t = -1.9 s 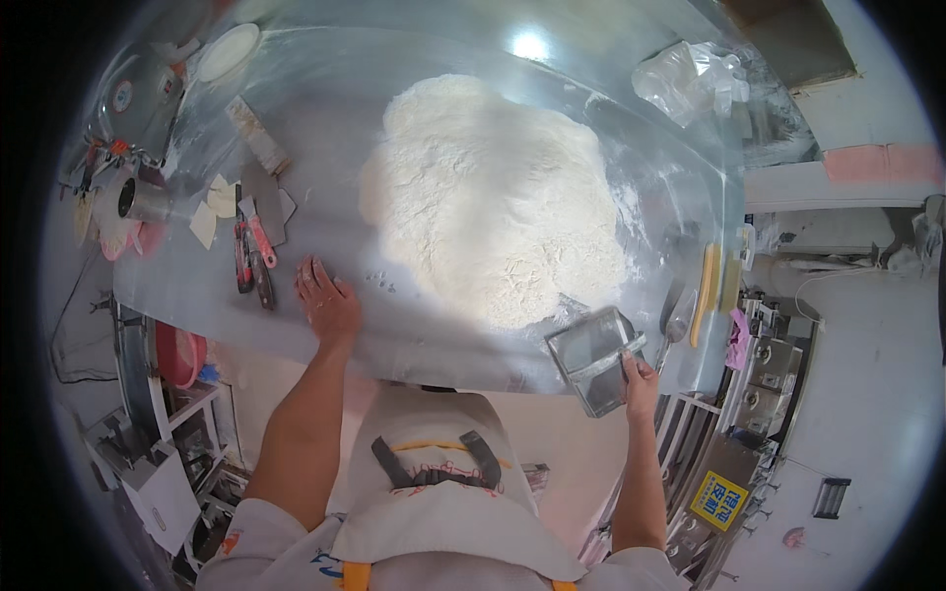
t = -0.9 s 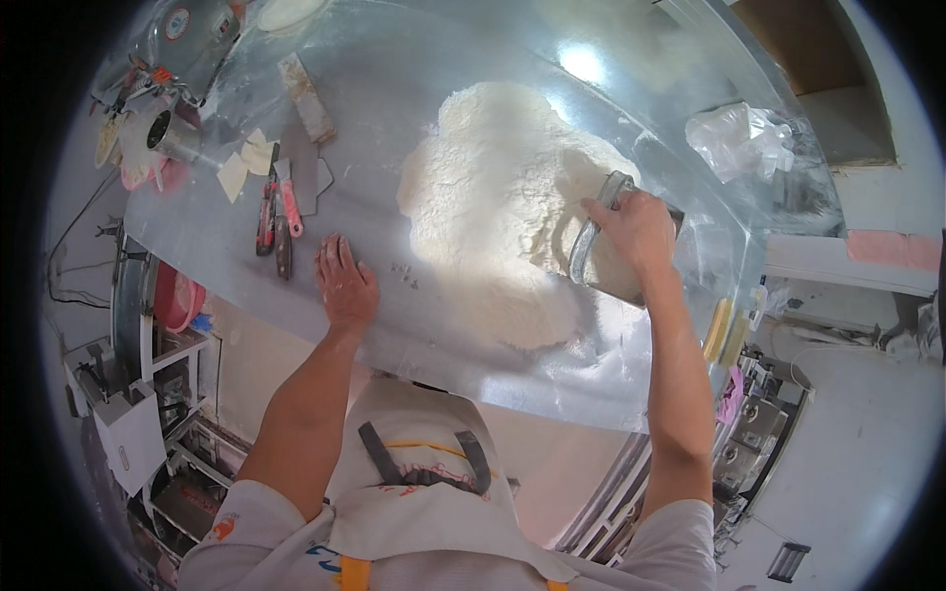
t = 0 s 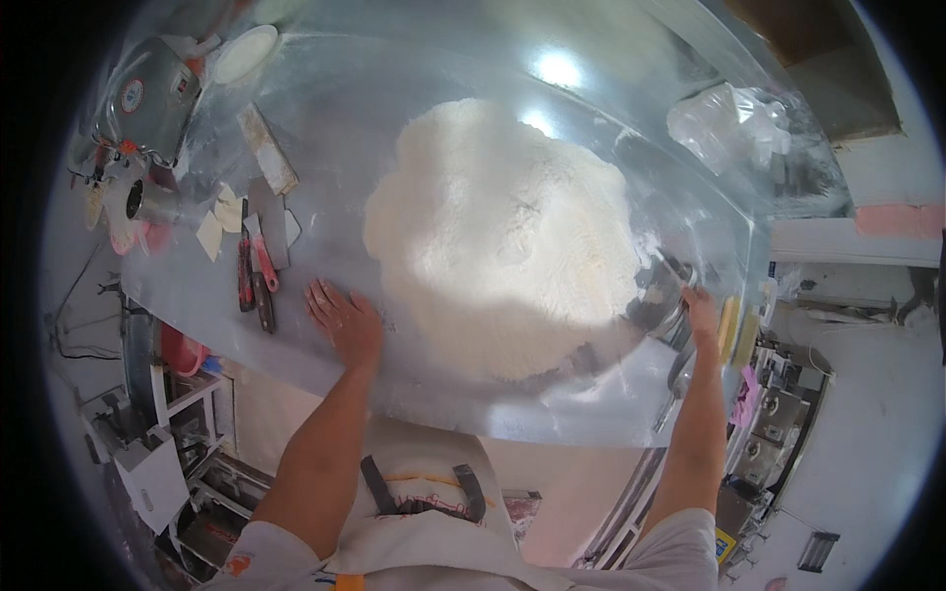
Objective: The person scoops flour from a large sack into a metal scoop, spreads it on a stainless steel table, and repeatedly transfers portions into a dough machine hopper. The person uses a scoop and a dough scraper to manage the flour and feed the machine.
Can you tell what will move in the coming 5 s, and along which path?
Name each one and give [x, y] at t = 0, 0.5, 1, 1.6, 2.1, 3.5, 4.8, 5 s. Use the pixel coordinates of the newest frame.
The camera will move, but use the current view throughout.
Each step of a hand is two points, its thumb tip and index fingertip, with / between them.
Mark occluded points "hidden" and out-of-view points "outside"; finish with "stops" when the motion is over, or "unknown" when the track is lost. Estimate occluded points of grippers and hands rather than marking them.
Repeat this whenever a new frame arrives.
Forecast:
metal flour scoop: [662, 297] [593, 187] [609, 211] [648, 246] [647, 323] [605, 390] [572, 301] [561, 344]
right hand: [682, 284]/[684, 298] [585, 176]/[594, 178] [587, 233]/[609, 228] [642, 270]/[660, 270] [664, 311]/[666, 323] [636, 392]/[634, 407] [622, 275]/[615, 272] [606, 338]/[603, 335]

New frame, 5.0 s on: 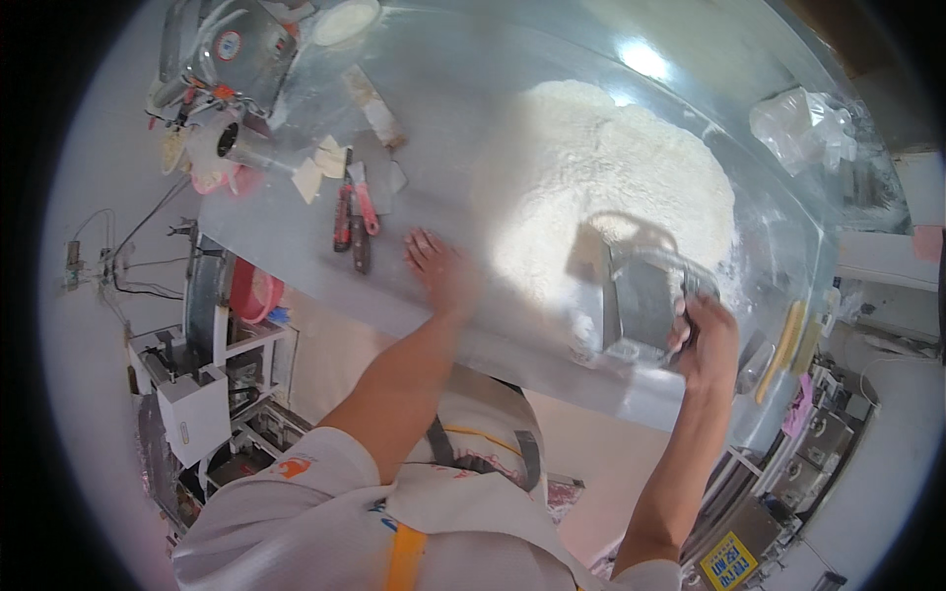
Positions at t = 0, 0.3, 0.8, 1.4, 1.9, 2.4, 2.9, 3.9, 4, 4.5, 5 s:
metal flour scoop: [650, 303] [610, 334] [457, 299] [542, 162] [609, 191] [475, 247] [542, 255] [594, 310] [587, 318] [534, 351] [632, 270]
left hand: [452, 247]/[422, 231] [452, 238]/[432, 212] [403, 136]/[401, 118] [383, 101]/[369, 84] [383, 99]/[368, 83] [384, 96]/[369, 80] [383, 95]/[368, 80] [386, 96]/[373, 83] [385, 97]/[372, 84] [425, 168]/[435, 140] [444, 189]/[439, 160]
right hand: [691, 300]/[689, 298] [631, 355]/[630, 363] [461, 306]/[451, 318] [578, 165]/[564, 166] [672, 191]/[666, 182] [483, 256]/[468, 259] [564, 258]/[551, 260] [625, 327]/[611, 336] [609, 341]/[594, 350] [568, 361]/[543, 376] [668, 242]/[657, 265]

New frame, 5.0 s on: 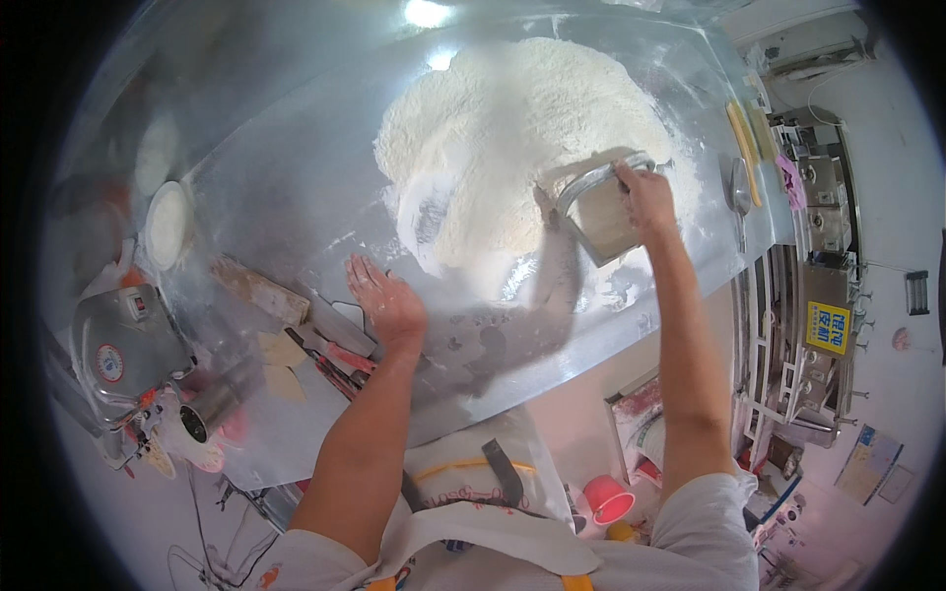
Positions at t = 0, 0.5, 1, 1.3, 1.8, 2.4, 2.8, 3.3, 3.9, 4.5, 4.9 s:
metal flour scoop: [606, 210] [646, 155] [668, 270] [662, 284] [635, 162] [664, 127] [706, 230] [630, 92] [612, 92] [660, 86] [619, 61]
left hand: [391, 279]/[363, 261] [392, 279]/[364, 259] [398, 270]/[367, 254] [391, 268]/[363, 253] [425, 289]/[391, 286] [424, 284]/[392, 283] [460, 300]/[429, 301] [463, 307]/[431, 309] [467, 303]/[434, 305] [467, 300]/[432, 302] [469, 307]/[433, 309]
right hand: [617, 161]/[623, 189] [612, 102]/[644, 125] [700, 253]/[698, 276] [687, 267]/[691, 290] [604, 149]/[630, 164] [640, 120]/[657, 113] [722, 211]/[726, 228] [616, 79]/[633, 89] [587, 127]/[607, 107] [669, 73]/[683, 80] [613, 35]/[626, 46]

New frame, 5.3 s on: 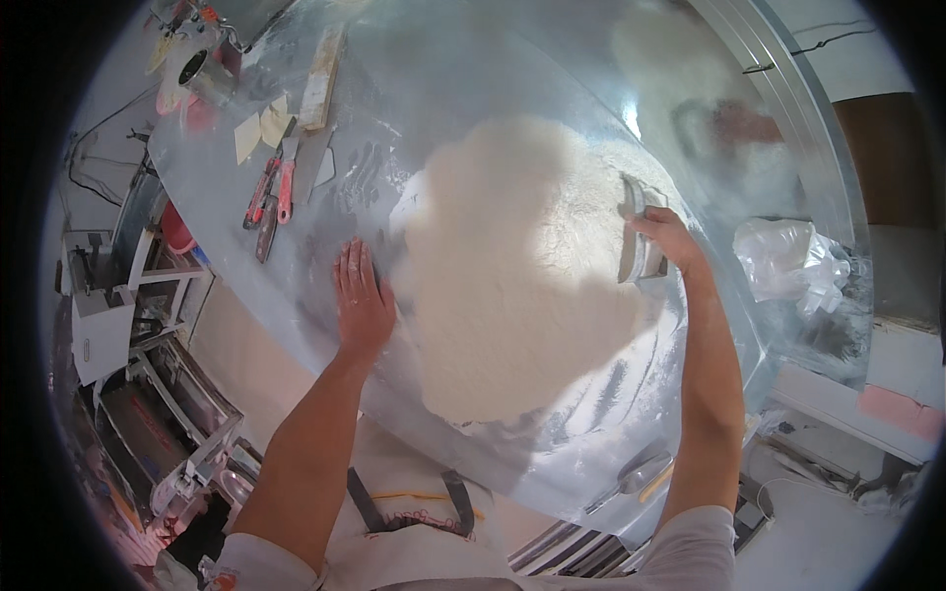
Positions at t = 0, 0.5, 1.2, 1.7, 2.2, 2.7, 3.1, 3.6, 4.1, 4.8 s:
metal flour scoop: [643, 232] [639, 243] [704, 152] [673, 174] [630, 204] [637, 113] [574, 120] [581, 210] [705, 266] [653, 210]
left hand: [383, 282]/[365, 247] [384, 277]/[365, 245] [395, 283]/[372, 250] [421, 274]/[390, 238] [393, 279]/[371, 252] [386, 281]/[366, 246] stops
right hand: [630, 219]/[634, 230] [598, 273]/[622, 275] [673, 186]/[680, 191] [618, 191]/[623, 185] [615, 246]/[621, 245] [604, 145]/[615, 135] [548, 166]/[555, 161] [560, 263]/[565, 264] [673, 296]/[687, 292] [622, 226]/[634, 223]

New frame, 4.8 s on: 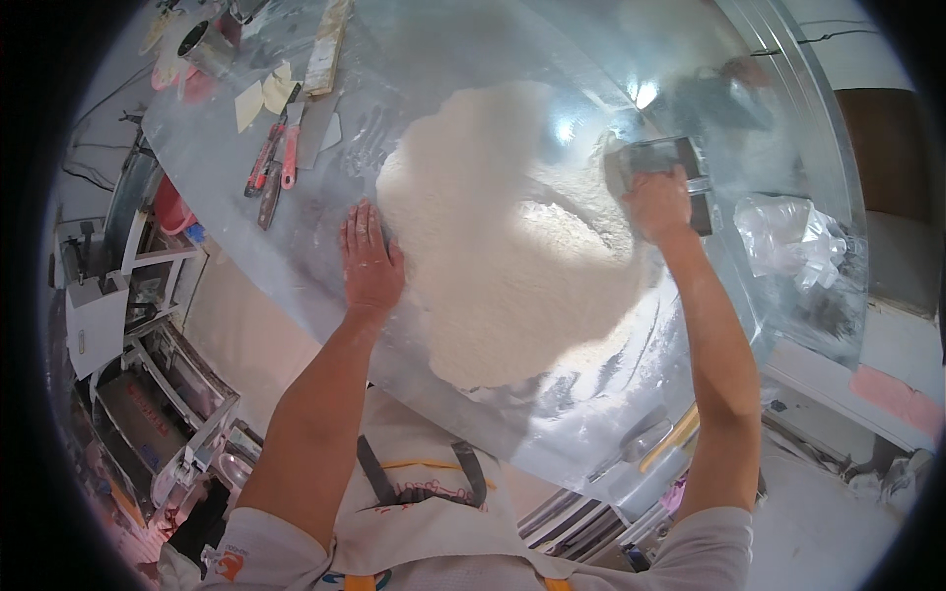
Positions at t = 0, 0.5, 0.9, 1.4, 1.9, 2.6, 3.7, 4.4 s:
metal flour scoop: [661, 183] [642, 218] [691, 276] [615, 382] [599, 318] [658, 287] [638, 238] [673, 277]
right hand: [631, 196]/[642, 194] [607, 251]/[623, 246] [664, 310]/[686, 319] [634, 385]/[637, 405] [597, 282]/[621, 310] [618, 238]/[657, 250] [609, 227]/[628, 237] [643, 278]/[669, 296]

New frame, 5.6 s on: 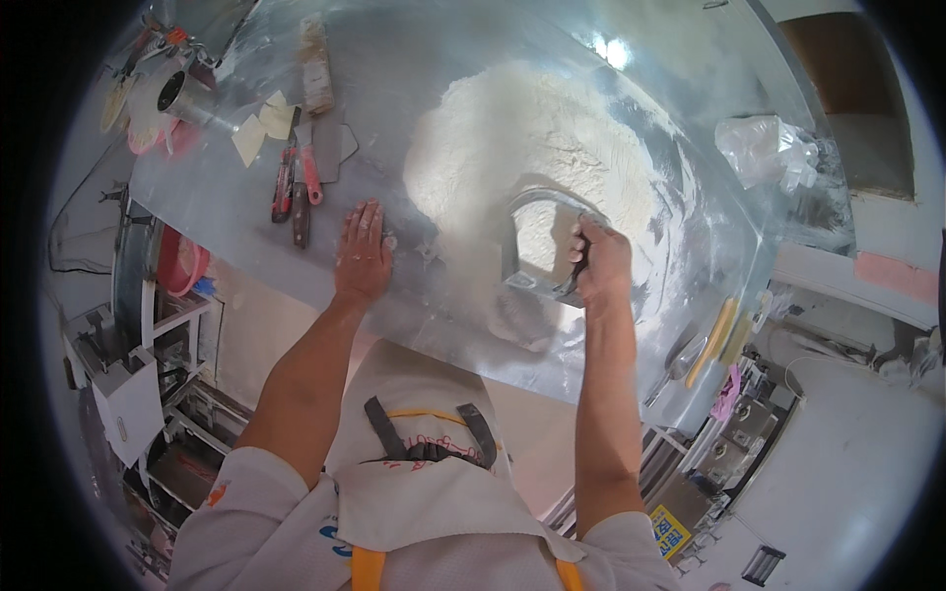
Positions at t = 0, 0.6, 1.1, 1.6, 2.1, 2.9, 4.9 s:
metal flour scoop: [550, 248] [613, 294] [592, 367] [603, 239] [652, 237] [414, 282] [533, 103]
left hand: [385, 241]/[379, 208] [385, 237]/[379, 205] [382, 238]/[376, 204] [383, 240]/[376, 207] [384, 238]/[379, 205] [346, 246]/[357, 216] [348, 256]/[354, 223]
right hand: [584, 218]/[580, 224] [658, 287]/[655, 292] [617, 367]/[612, 391] [616, 203]/[619, 230] [663, 193]/[681, 218] [422, 278]/[408, 295] [548, 88]/[553, 84]

